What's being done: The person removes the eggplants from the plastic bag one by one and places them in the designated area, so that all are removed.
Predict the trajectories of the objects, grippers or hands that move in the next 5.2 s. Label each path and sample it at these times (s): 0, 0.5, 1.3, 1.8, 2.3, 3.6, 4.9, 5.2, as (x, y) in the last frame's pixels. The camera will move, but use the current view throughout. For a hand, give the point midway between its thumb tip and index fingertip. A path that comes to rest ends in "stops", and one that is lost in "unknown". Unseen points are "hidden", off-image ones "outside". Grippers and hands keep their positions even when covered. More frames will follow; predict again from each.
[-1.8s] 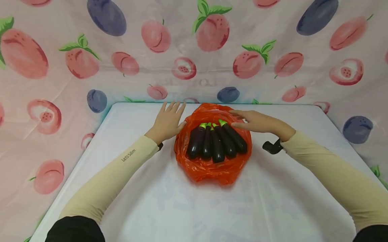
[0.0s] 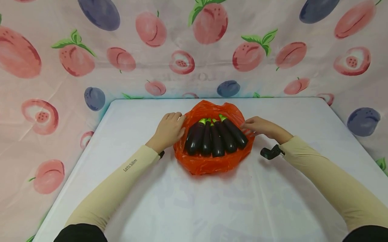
dark purple eggplant: (235, 132) (235, 132) (234, 132) (234, 132) (235, 131) (241, 127) (275, 100) (285, 98)
right hand: (240, 128) (239, 130) (237, 130) (237, 130) (235, 131) (241, 126) (276, 100) (285, 99)

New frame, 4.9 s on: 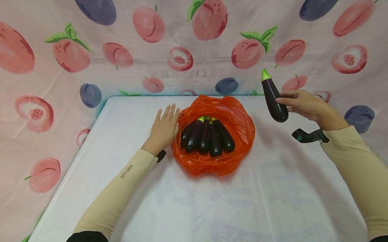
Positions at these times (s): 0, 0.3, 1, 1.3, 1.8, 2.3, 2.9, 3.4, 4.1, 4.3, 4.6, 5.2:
dark purple eggplant: (274, 98) (285, 96) (297, 102) (297, 105) (299, 109) (295, 112) (287, 115) (286, 116) (266, 117) stops
right hand: (275, 98) (283, 97) (296, 103) (297, 105) (293, 111) (294, 113) (288, 117) stops

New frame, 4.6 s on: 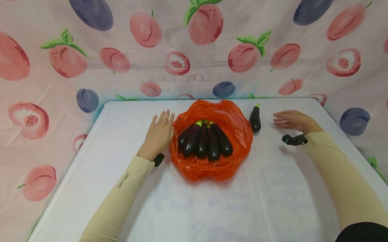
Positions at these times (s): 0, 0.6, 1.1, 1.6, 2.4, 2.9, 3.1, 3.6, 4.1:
dark purple eggplant: (255, 119) (262, 121) (272, 118) (280, 124) stops
right hand: (275, 115) (263, 118) (272, 115) (281, 119) (282, 121) (285, 120) (289, 116) (292, 109) (269, 112)

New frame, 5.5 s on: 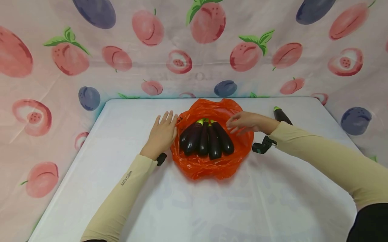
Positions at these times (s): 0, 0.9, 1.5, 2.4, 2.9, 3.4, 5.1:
dark purple eggplant: (224, 138) (224, 138) (224, 138) (223, 134) (226, 126) (241, 112) hidden
right hand: (228, 126) (223, 133) (222, 134) (224, 130) (229, 120) (243, 105) unknown

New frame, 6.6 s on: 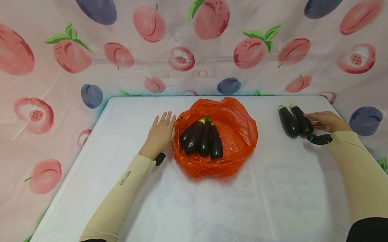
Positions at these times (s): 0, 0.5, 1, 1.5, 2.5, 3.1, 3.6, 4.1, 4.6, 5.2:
right hand: (306, 116) (308, 114) (317, 102) (300, 99) (232, 117) (220, 129) (221, 132) (221, 135) stops

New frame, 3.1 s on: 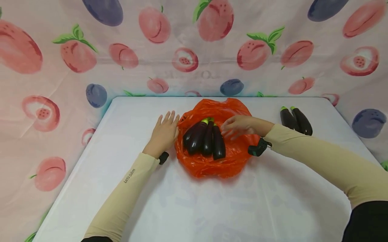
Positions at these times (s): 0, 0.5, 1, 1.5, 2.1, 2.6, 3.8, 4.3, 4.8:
dark purple eggplant: (218, 143) (218, 143) (218, 143) (218, 143) (219, 142) (218, 142) (218, 140) (223, 136) (231, 132)
right hand: (223, 129) (224, 132) (224, 136) (222, 137) (222, 137) (221, 137) (219, 137) (224, 130) (231, 125)

